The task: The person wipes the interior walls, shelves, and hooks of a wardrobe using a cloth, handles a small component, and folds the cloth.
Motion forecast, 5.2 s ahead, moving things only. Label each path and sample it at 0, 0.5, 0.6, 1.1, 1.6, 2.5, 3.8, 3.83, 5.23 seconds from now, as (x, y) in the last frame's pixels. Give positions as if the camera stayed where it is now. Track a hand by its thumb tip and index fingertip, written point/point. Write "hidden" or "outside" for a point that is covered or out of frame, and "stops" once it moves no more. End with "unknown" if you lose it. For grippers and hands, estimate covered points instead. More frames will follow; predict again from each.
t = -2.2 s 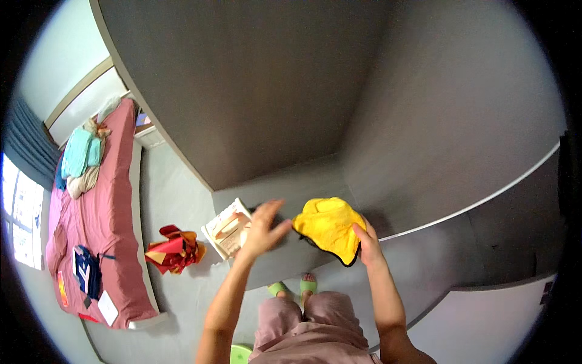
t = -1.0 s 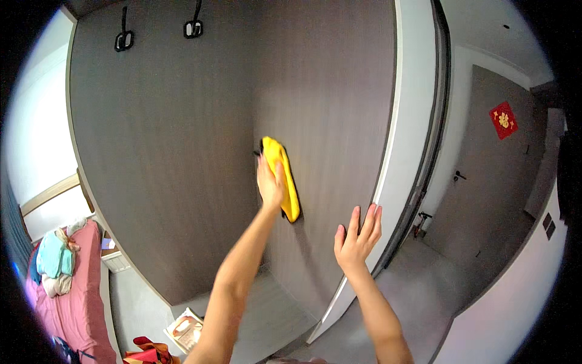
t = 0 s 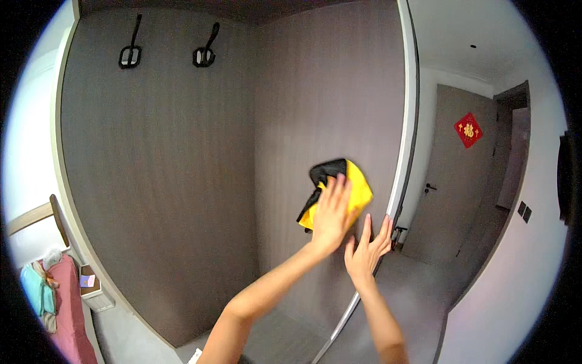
yellow and gray cleaning cloth: (336, 195) (340, 159) (363, 164) (360, 110) (330, 61) (356, 46) (271, 150) (274, 146) (312, 247)
left hand: (354, 205)/(346, 177) (357, 138)/(338, 115) (388, 160)/(380, 128) (382, 94)/(371, 68) (342, 21)/(324, 16) (242, 101)/(240, 89) (234, 156)/(236, 142) (235, 156)/(236, 141) (273, 201)/(269, 207)
right hand: (356, 236)/(375, 214) (383, 168)/(398, 143) (388, 170)/(403, 145) (384, 137)/(397, 111) (364, 88)/(373, 62) (338, 23)/(352, 9) (256, 124)/(252, 115) (257, 119)/(253, 110) (306, 184)/(299, 195)

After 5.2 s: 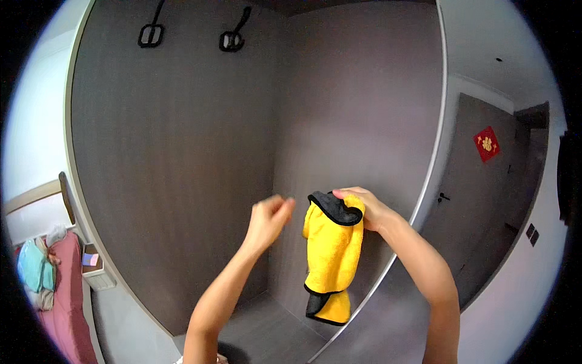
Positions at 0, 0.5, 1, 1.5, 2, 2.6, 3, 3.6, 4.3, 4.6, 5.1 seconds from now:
yellow and gray cleaning cloth: (333, 253) (295, 282) (343, 244) (421, 118) (336, 265) (314, 160) (301, 134) (286, 160) (275, 248) (272, 193) (359, 192)
left hand: (295, 201)/(289, 206) (311, 260)/(305, 252) (352, 202)/(355, 201) (389, 171)/(380, 139) (306, 201)/(305, 190) (260, 199)/(258, 189) (252, 196)/(251, 189) (258, 208)/(258, 197) (257, 233)/(257, 220) (275, 192)/(274, 169) (377, 188)/(372, 162)
right hand: (333, 188)/(324, 198) (364, 229)/(363, 205) (406, 213)/(423, 187) (423, 102)/(424, 66) (322, 257)/(310, 242) (305, 153)/(292, 135) (301, 121)/(296, 108) (276, 153)/(276, 135) (276, 248)/(274, 236) (284, 198)/(279, 176) (391, 212)/(412, 188)

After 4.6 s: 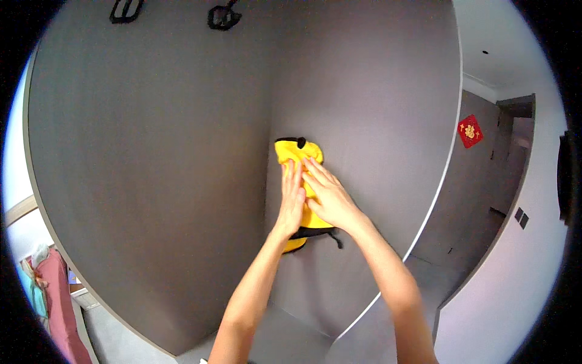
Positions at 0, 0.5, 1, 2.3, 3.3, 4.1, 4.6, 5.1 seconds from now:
yellow and gray cleaning cloth: (305, 193) (396, 186) (404, 188) (371, 247) (296, 219) (357, 252) (347, 292) (348, 309)
left hand: (309, 191)/(302, 165) (411, 182)/(408, 156) (422, 179)/(417, 153) (387, 241)/(374, 226) (309, 208)/(293, 193) (364, 239)/(344, 229) (344, 278)/(328, 276) (359, 304)/(341, 300)
right hand: (318, 197)/(312, 173) (426, 204)/(444, 180) (425, 221)/(434, 198) (396, 268)/(409, 249) (388, 263)/(399, 245) (396, 267)/(399, 252) (394, 280)/(395, 263) (401, 285)/(404, 270)

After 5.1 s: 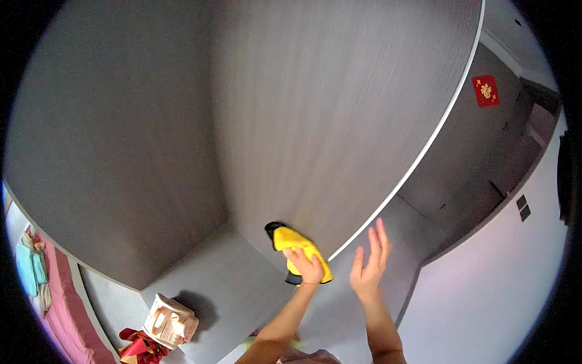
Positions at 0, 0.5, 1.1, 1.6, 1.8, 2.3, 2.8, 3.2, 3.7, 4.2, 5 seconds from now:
yellow and gray cleaning cloth: (299, 253) (297, 190) (262, 207) (243, 178) (242, 191) (260, 236) (280, 256) (313, 294) (318, 301) (302, 310) (258, 281)
left hand: (313, 250)/(293, 241) (318, 182)/(296, 163) (254, 182)/(244, 180) (249, 165)/(237, 156) (250, 183)/(238, 176) (248, 216)/(245, 218) (269, 236)/(262, 237) (309, 275)/(299, 273) (291, 281)/(308, 268) (304, 299)/(304, 286) (223, 297)/(216, 290)
right hand: (362, 245)/(371, 226) (338, 234)/(361, 213) (330, 222)/(354, 208) (314, 224)/(311, 202) (316, 223)/(312, 203) (338, 220)/(337, 198) (331, 217)/(325, 198) (357, 281)/(350, 267) (339, 293)/(332, 282) (311, 299)/(302, 281) (300, 274)/(288, 266)

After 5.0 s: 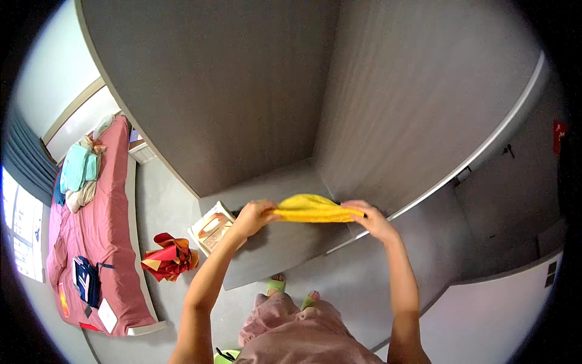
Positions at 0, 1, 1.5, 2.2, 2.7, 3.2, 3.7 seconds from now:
yellow and gray cleaning cloth: (313, 210) (309, 220) (306, 223) (299, 235) (298, 236) (309, 223) (304, 238)
left hand: (278, 215)/(274, 209) (264, 230)/(268, 222) (259, 199)/(260, 193) (265, 240)/(266, 234) (276, 239)/(277, 233) (276, 233)/(279, 230) (270, 242)/(272, 239)
right hand: (349, 216)/(342, 206) (349, 222)/(347, 207) (354, 189)/(357, 186) (335, 230)/(337, 227) (319, 228)/(332, 211) (292, 225)/(299, 212) (306, 232)/(324, 218)

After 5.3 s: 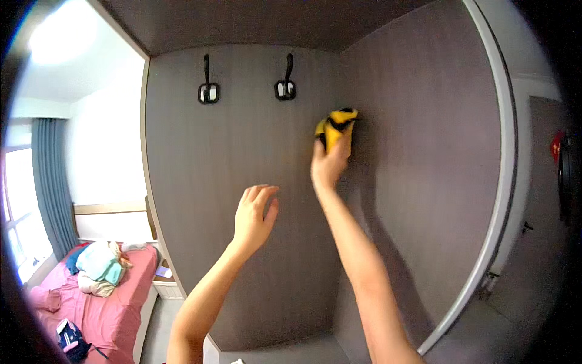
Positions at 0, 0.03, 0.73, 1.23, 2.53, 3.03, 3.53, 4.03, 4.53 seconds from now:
yellow and gray cleaning cloth: (336, 134) (322, 133) (294, 73) (294, 74) (244, 69) (238, 89) (178, 108) (153, 76) (156, 82)
left hand: (274, 198)/(274, 187) (271, 194)/(271, 182) (231, 152)/(231, 133) (241, 152)/(241, 127) (194, 161)/(191, 128) (189, 159)/(187, 128) (169, 169)/(162, 141) (167, 177)/(161, 143) (142, 195)/(143, 172)
right hand: (318, 140)/(342, 128) (305, 145)/(325, 129) (285, 81)/(293, 61) (294, 89)/(289, 65) (226, 75)/(233, 53) (227, 104)/(230, 80) (165, 111)/(171, 92) (146, 92)/(141, 73) (154, 103)/(143, 87)

